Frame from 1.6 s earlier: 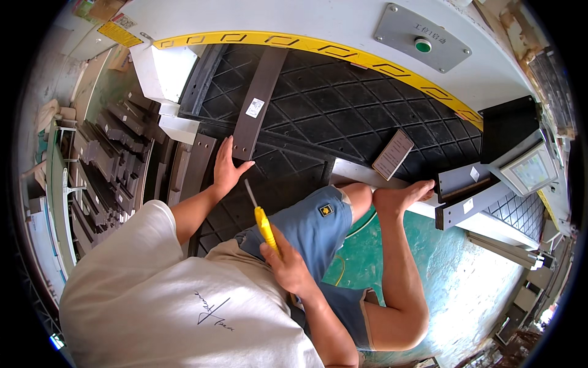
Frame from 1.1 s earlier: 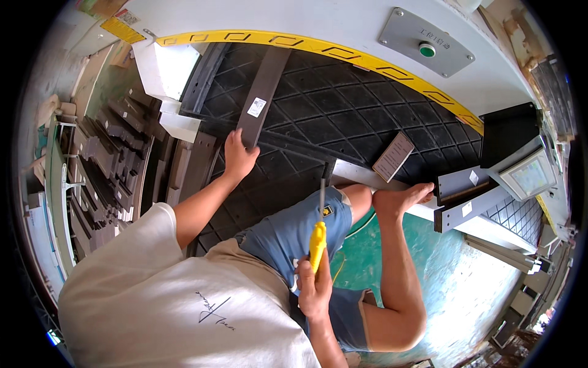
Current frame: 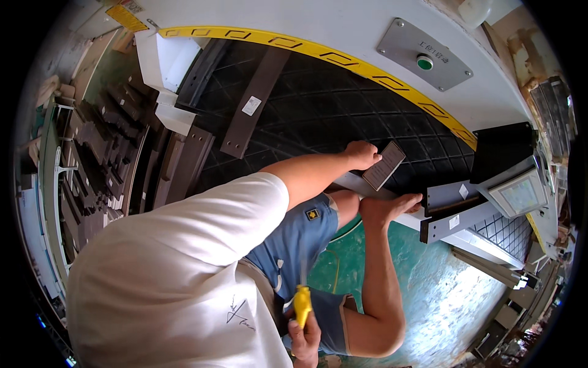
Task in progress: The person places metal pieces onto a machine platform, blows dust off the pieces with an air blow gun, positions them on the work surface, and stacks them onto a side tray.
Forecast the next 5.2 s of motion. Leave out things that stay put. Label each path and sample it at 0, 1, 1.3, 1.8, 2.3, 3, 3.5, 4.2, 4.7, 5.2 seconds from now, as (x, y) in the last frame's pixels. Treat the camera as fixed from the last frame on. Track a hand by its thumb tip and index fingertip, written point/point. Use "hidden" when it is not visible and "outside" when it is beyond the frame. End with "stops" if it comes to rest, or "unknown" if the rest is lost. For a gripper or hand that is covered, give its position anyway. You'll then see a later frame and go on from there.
yellow air blow gun: (302, 305) (338, 337) (350, 333) (323, 332) (286, 275) (292, 186) (351, 145) (355, 119) (276, 229) (270, 198)
long dark brown panel with label: (254, 99) (254, 99) (254, 99) (254, 99) (266, 96) (281, 139) (283, 147) (281, 148) (285, 145) (300, 147)
left hand: (381, 159)/(371, 157) (377, 168)/(373, 161) (377, 171)/(373, 162) (378, 160)/(372, 156) (251, 148)/(238, 126) (238, 203)/(232, 180) (239, 211)/(232, 184) (241, 209)/(232, 181) (243, 208)/(234, 177) (233, 208)/(248, 182)
right hand: (291, 319)/(297, 301) (383, 182)/(422, 198) (379, 185)/(418, 194) (349, 302)/(370, 292) (283, 294)/(284, 280) (285, 198)/(284, 205) (342, 153)/(335, 156) (351, 128)/(345, 134) (280, 236)/(277, 239) (296, 185)/(310, 179)

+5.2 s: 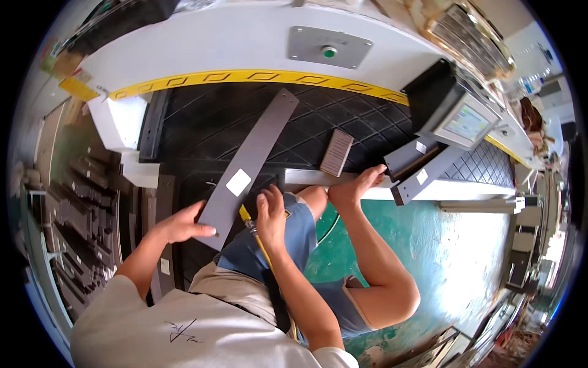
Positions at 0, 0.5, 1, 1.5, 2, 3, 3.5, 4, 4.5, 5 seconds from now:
yellow air blow gun: (246, 216) (236, 202) (236, 202) (236, 202) (236, 202) (254, 196) (267, 162) (255, 180) (250, 187) (248, 231)
long dark brown panel with label: (252, 158) (402, 211) (449, 195) (442, 188) (443, 175) stops
long dark brown panel with label: (164, 232) (164, 232) (164, 232) (158, 241) (162, 239) (210, 161) (223, 166) (224, 162) (231, 147) (231, 158)
left hand: (215, 231)/(221, 207) (315, 260)/(331, 234) (169, 193)/(164, 178) (168, 249)/(148, 229) (168, 251)/(149, 228) (227, 210)/(201, 190) (232, 221)/(209, 199) (234, 217)/(211, 195) (237, 200)/(215, 177) (229, 230)/(205, 207)
right hand: (263, 195)/(274, 186) (348, 222)/(374, 223) (437, 198)/(448, 203) (440, 184)/(451, 187) (440, 194)/(446, 194) (261, 219)/(263, 205) (272, 164)/(262, 166) (264, 175)/(262, 169) (261, 197)/(259, 186) (261, 240)/(255, 227)

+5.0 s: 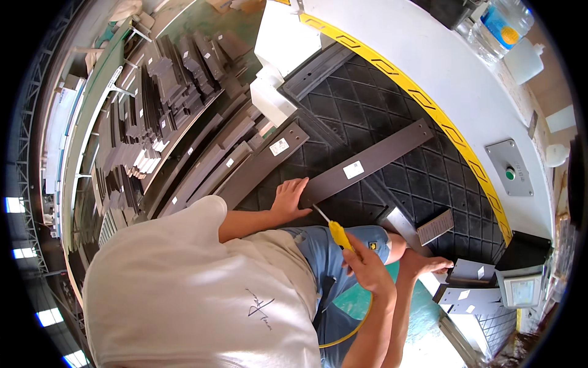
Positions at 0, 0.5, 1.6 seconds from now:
yellow air blow gun: (339, 236) (362, 226) (374, 191)
left hand: (309, 210)/(308, 178) (297, 178)/(310, 196) (302, 223)/(312, 199)
right hand: (344, 252)/(344, 235) (367, 241)/(369, 225) (356, 207)/(367, 191)

